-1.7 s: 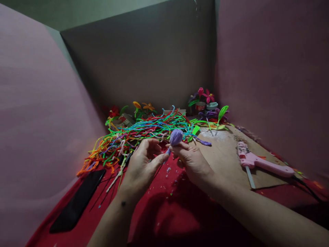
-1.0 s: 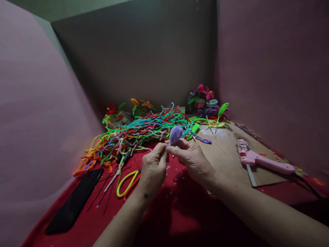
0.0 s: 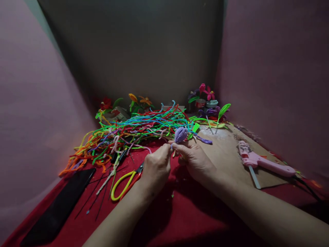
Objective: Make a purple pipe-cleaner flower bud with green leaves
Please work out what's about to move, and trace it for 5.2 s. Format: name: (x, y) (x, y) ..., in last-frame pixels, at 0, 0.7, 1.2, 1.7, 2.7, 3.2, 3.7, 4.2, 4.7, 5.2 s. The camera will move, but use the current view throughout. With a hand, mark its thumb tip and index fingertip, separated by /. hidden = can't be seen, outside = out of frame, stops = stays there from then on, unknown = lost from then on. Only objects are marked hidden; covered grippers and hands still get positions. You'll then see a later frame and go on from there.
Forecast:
purple pipe-cleaner flower bud on wire stem: (179, 137) (177, 137) (178, 136) (184, 136) hidden hidden (185, 132) (185, 136) (179, 137) (177, 134)
left hand: (171, 152)/(173, 157) (172, 150)/(173, 158) (175, 151)/(174, 161) (166, 146)/(160, 134) (172, 171)/(192, 159) (190, 159)/(200, 170) (173, 145)/(171, 140) (176, 151)/(178, 151) (173, 150)/(179, 147) (173, 147)/(175, 150)

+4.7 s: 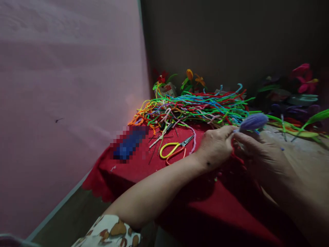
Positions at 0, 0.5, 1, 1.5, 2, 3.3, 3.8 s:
purple pipe-cleaner flower bud on wire stem: (251, 123) (251, 119) (252, 120) (250, 120) (240, 129) (226, 140) (233, 131)
small white thread spool: (242, 146) (243, 145) (245, 143) (245, 143) (248, 154) (241, 160) (242, 157)
left hand: (234, 135)/(241, 135) (244, 131)/(243, 136) (236, 137)/(235, 138) (239, 134)/(236, 144) (232, 113)/(236, 116) (231, 126)/(226, 130) (224, 113)/(220, 124)
right hand: (235, 136)/(233, 134) (242, 132)/(234, 131) (241, 132)/(238, 130) (242, 130)/(233, 130) (241, 142)/(230, 145) (228, 150)/(222, 154) (230, 145)/(231, 150)

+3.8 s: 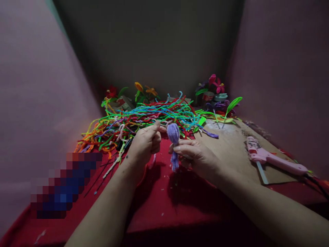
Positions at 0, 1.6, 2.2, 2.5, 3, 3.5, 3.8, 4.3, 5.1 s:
purple pipe-cleaner flower bud on wire stem: (174, 138) (186, 123) (189, 123) (188, 124) (188, 125) (178, 134) (177, 137) stops
small white thread spool: (184, 159) (189, 146) (190, 145) (190, 145) (190, 146) (186, 154) (185, 156) (185, 156) hidden
left hand: (163, 123)/(165, 133) (183, 136)/(182, 142) (182, 137)/(185, 141) (181, 143)/(180, 148) (182, 143)/(180, 150) (175, 135)/(176, 133) (174, 135)/(176, 137) (170, 133)/(172, 138) (171, 138)/(173, 140)
right hand: (173, 152)/(176, 156) (182, 135)/(176, 136) (182, 137)/(178, 134) (182, 137)/(179, 133) (183, 137)/(179, 135) (176, 146)/(180, 151) (174, 151)/(178, 155) (173, 150)/(179, 155) (174, 151)/(181, 158)

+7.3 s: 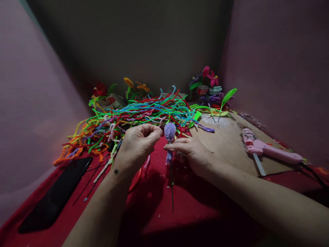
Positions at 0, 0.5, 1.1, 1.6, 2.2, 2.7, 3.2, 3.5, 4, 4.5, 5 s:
purple pipe-cleaner flower bud on wire stem: (170, 135) (171, 133) (169, 134) (181, 126) (185, 124) (183, 119) (185, 120) (184, 123) (180, 119) (180, 121) (183, 122)
left hand: (163, 132)/(161, 137) (168, 136)/(168, 138) (166, 138)/(167, 141) (180, 142)/(173, 139) (169, 142)/(173, 142) (176, 135)/(176, 143) (180, 140)/(178, 147) (170, 142)/(174, 140) (176, 133)/(175, 142) (175, 133)/(174, 147) (179, 142)/(177, 138)
right hand: (166, 147)/(174, 154) (168, 146)/(174, 151) (168, 148)/(175, 154) (176, 138)/(176, 140) (174, 134)/(173, 136) (177, 133)/(170, 130) (176, 133)/(174, 131) (175, 135)/(173, 133) (175, 134)/(173, 135) (175, 134)/(173, 135) (180, 130)/(179, 129)

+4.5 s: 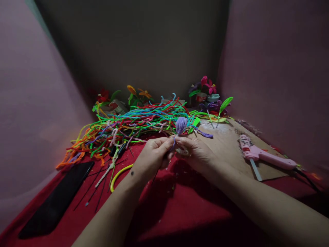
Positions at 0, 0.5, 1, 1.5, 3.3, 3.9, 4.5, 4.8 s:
purple pipe-cleaner flower bud on wire stem: (180, 128) (183, 129) (182, 130) (189, 122) (183, 125) (180, 130) (174, 131) (168, 152)
small white thread spool: (182, 150) (183, 148) (183, 150) (188, 141) (185, 148) hidden hidden hidden
left hand: (175, 139)/(175, 152) (180, 148)/(178, 143) (180, 143)/(180, 149) (144, 123)/(141, 127) (93, 230)/(94, 225) (169, 149)/(172, 150) (159, 131)/(163, 129) (165, 148)/(174, 131)
right hand: (176, 140)/(174, 141) (180, 136)/(179, 135) (177, 138)/(177, 136) (187, 129)/(187, 129) (181, 136)/(176, 135) (175, 140)/(175, 144) (172, 146)/(166, 144) (172, 170)/(163, 171)

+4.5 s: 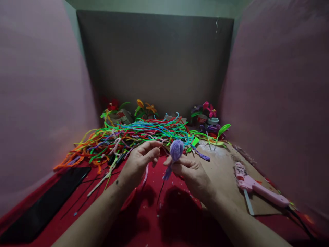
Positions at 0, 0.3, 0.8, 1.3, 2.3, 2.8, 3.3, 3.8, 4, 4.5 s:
purple pipe-cleaner flower bud on wire stem: (175, 152) (167, 172) (167, 174) (162, 170) (161, 171) (162, 171) (160, 171) (168, 159) (177, 151) (179, 150)
small white thread spool: hidden hidden hidden hidden hidden hidden hidden (175, 181) (179, 173) (179, 173)
left hand: (162, 150)/(165, 148) (166, 170)/(175, 153) (166, 161)/(167, 163) (164, 157)/(164, 160) (160, 157)/(162, 158) (162, 156)/(162, 159) (162, 156)/(160, 160) (156, 150)/(155, 153) (170, 163)/(168, 161) (171, 167)/(174, 171)
right hand: (172, 166)/(166, 163) (169, 191)/(160, 191) (170, 192)/(163, 199) (162, 186)/(159, 191) (162, 186)/(165, 195) (164, 187)/(168, 196) (163, 188)/(160, 193) (167, 172)/(163, 174) (173, 163)/(171, 164) (173, 161)/(170, 162)

